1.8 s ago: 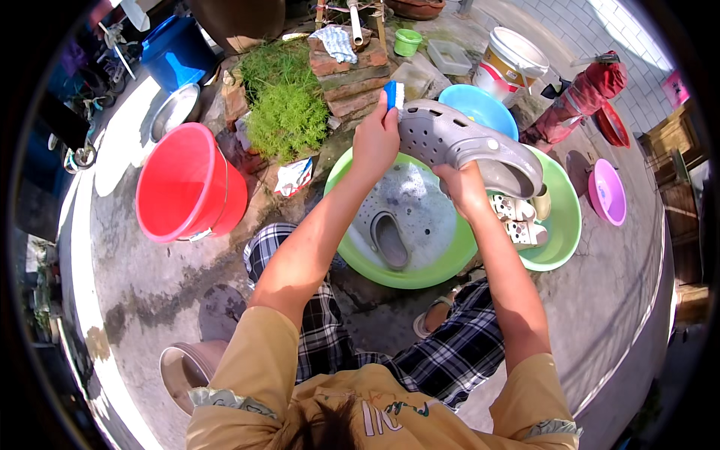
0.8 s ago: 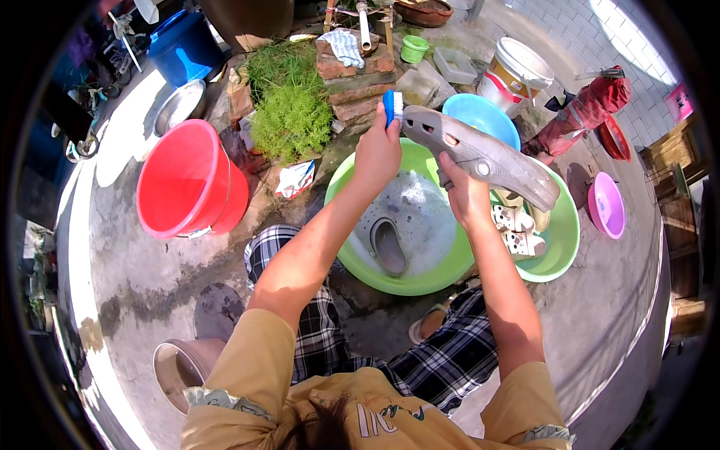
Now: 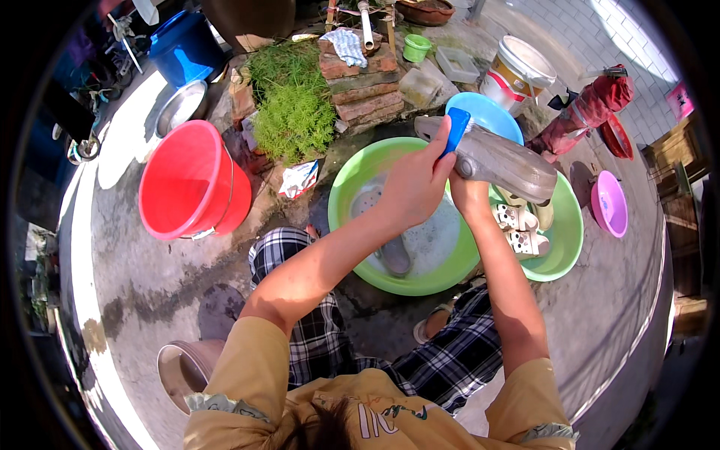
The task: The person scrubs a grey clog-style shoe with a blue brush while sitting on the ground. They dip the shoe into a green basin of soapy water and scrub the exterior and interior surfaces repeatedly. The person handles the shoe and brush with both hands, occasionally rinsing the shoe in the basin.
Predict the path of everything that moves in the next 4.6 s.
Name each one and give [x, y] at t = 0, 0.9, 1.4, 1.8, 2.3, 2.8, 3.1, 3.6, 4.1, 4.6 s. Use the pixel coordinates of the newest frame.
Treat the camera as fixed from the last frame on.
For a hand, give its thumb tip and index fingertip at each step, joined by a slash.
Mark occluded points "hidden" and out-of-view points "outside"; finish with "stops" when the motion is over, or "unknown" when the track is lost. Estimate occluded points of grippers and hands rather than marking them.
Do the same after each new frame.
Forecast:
grey clog shoe: [489, 157] [483, 159] [479, 168] [478, 159] [497, 160] [476, 147] [477, 146] [494, 170] [479, 170] [479, 147]
blue scrub brush with red handle: [453, 133] [419, 115] [467, 140] [441, 117] [422, 104] [497, 162] [492, 151] [444, 130] [433, 116] [394, 96]
left hand: [448, 157]/[441, 117] [422, 133]/[415, 102] [457, 165]/[455, 126] [439, 138]/[430, 105] [427, 127]/[414, 94] [477, 180]/[483, 138] [480, 177]/[487, 138] [439, 150]/[428, 119] [427, 134]/[422, 111] [411, 114]/[392, 85]
right hand: [440, 158]/[445, 140] [438, 167]/[440, 147] [438, 171]/[439, 151] [438, 164]/[443, 144] [452, 157]/[459, 138] [447, 163]/[450, 143] [454, 156]/[457, 136] [497, 150]/[477, 138] [447, 142]/[426, 139] [496, 134]/[472, 123]

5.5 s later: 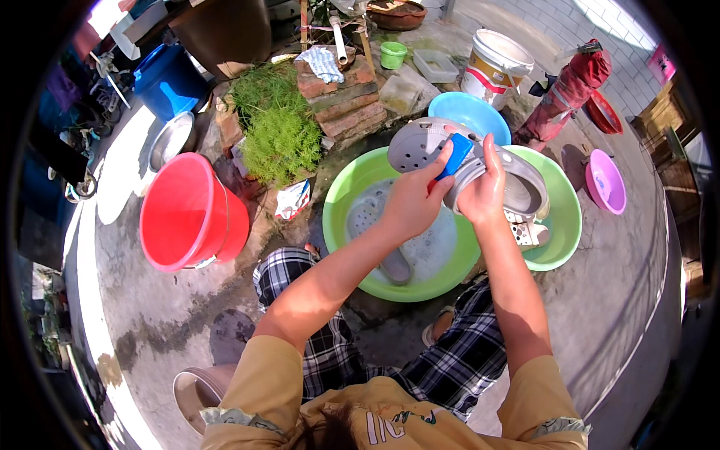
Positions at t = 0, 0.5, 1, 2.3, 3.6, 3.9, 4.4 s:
grey clog shoe: [470, 166] [473, 161] [479, 164] [471, 175] [453, 181] [415, 204] [441, 187]
blue scrub brush with red handle: [453, 156] [447, 148] [460, 189] [457, 188] [442, 174] [410, 136] [429, 182]
left hand: [439, 170]/[435, 134] [447, 180]/[443, 142] [452, 205]/[452, 170] [454, 209]/[452, 178] [437, 192]/[437, 162] [417, 160]/[407, 131] [425, 191]/[412, 156]
right hand: [490, 134]/[449, 127] [515, 127]/[469, 122] [505, 128]/[460, 133] [505, 138]/[457, 146] [447, 186]/[450, 146] [427, 204]/[422, 162] [432, 198]/[428, 164]

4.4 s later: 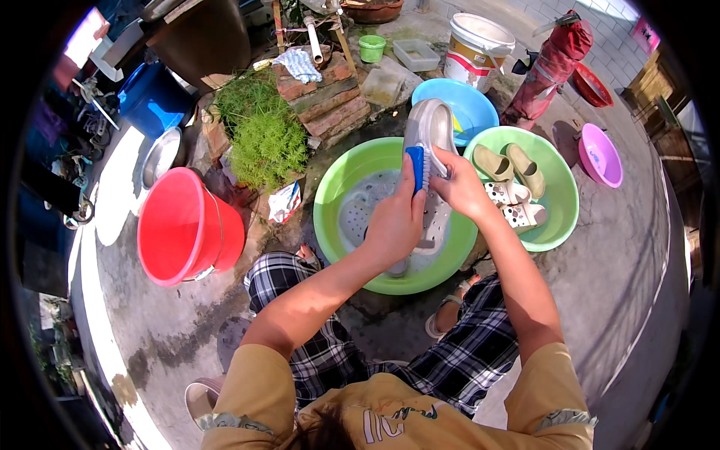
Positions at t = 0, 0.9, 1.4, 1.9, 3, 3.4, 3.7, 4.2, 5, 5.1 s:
grey clog shoe: [431, 174] [428, 164] [451, 162] [424, 206] [416, 197] [423, 201] [439, 186] [429, 196] [421, 209] [437, 189]
blue scrub brush with red handle: [417, 170] [407, 155] [434, 171] [396, 141] [393, 115] [396, 121] [421, 159] [413, 141] [410, 141] [427, 167]
left hand: [415, 179]/[398, 145] [414, 178]/[392, 142] [434, 195]/[418, 154] [405, 163]/[391, 132] [396, 141]/[381, 111] [404, 141]/[393, 121] [417, 169]/[405, 146] [416, 163]/[407, 135] [417, 166]/[406, 137] [429, 184]/[420, 152]
right hand: [423, 186]/[416, 151] [426, 180]/[415, 151] [444, 157]/[447, 130] [418, 170]/[409, 154] [413, 148]/[409, 158] [439, 139]/[427, 143] [460, 127]/[447, 131] [439, 133]/[434, 136] [432, 146]/[422, 162] [453, 135]/[442, 146]

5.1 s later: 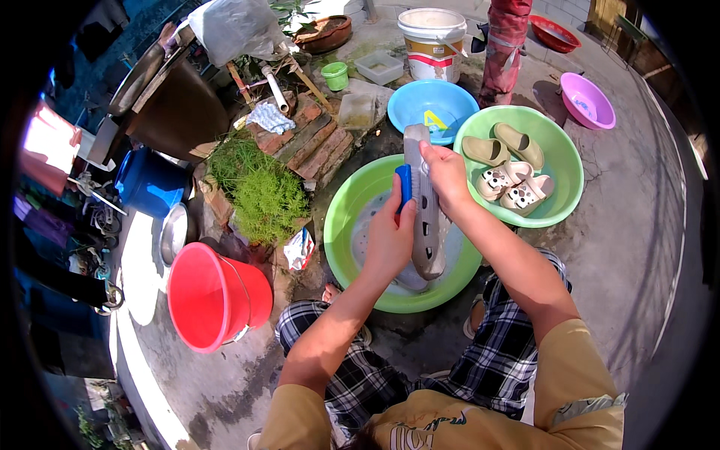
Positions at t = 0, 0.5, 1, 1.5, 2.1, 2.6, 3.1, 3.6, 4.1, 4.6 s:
grey clog shoe: [425, 202] [422, 201] [410, 210] [411, 213] [415, 211] [415, 210] [439, 210] [420, 211] [405, 200] [385, 158]
blue scrub brush with red handle: [406, 187] [397, 191] [378, 176] [385, 174] [379, 155] [384, 161] [394, 177] [352, 155] [343, 155] [303, 163]
left hand: [412, 204]/[396, 175] [398, 203]/[381, 176] [388, 195]/[371, 170] [397, 197]/[379, 168] [398, 182]/[376, 154] [389, 178]/[376, 154] [398, 191]/[380, 160] [368, 172]/[354, 149] [362, 169]/[333, 150] [350, 178]/[289, 163]
right hand: [424, 145]/[417, 159] [421, 140]/[408, 157] [410, 149]/[402, 163] [418, 143]/[409, 161] [423, 154]/[418, 175] [405, 191]/[407, 153] [407, 208]/[394, 166] [401, 228]/[382, 187] [415, 234]/[382, 202] [384, 201]/[384, 218]

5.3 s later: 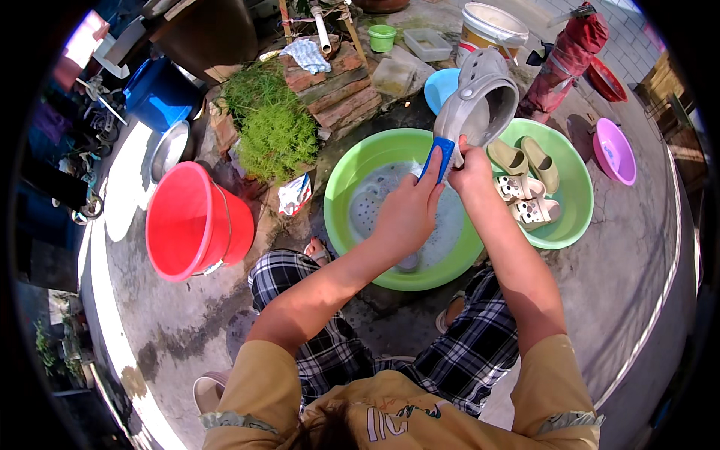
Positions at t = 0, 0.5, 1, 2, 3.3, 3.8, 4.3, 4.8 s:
grey clog shoe: [475, 107] [444, 121] [423, 131] [441, 145] [433, 132] [459, 143] [452, 142] [408, 182]
blue scrub brush with red handle: [439, 161] [429, 140] [388, 97] [402, 113] [431, 153] [463, 172] [448, 168] hidden
left hand: [429, 187]/[429, 150] [421, 166]/[414, 123] [399, 133]/[389, 95] [396, 144]/[393, 107] [413, 169]/[416, 151] [430, 192]/[441, 178] [424, 190]/[430, 173] [411, 183]/[411, 159]
right hand: [455, 134]/[454, 132] [437, 157]/[427, 153] [444, 175]/[434, 175] [469, 183]/[464, 171] [458, 163]/[457, 158] [495, 143]/[459, 140] [473, 144]/[453, 139] [422, 189]/[425, 154]

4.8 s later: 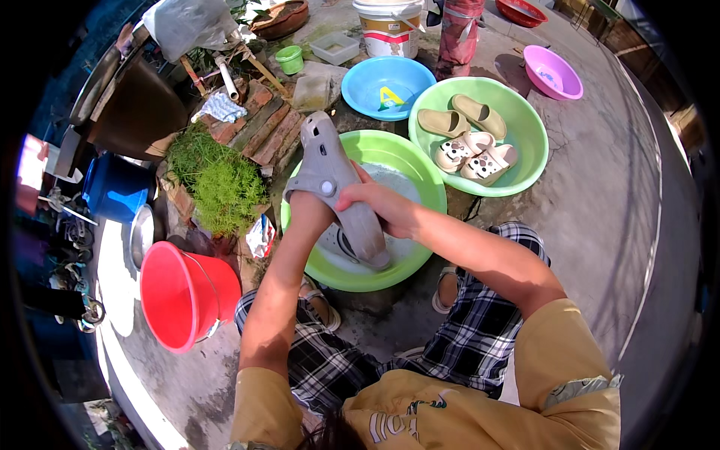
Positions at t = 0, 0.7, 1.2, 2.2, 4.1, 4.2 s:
grey clog shoe: [335, 189] [334, 188] [380, 151] [369, 153] [388, 139] [386, 149]
blue scrub brush with red handle: hidden hidden [381, 173] hidden [399, 165] [399, 165]
left hand: [345, 187]/[339, 166] [342, 185]/[339, 169] [373, 206]/[370, 196] [379, 179]/[364, 164] [399, 200]/[396, 188] [394, 197]/[392, 184]
right hand: [346, 191]/[345, 157] [341, 193]/[350, 158] [380, 159]/[373, 148] [388, 143]/[376, 148] [407, 144]/[396, 151] [403, 154]/[395, 157]

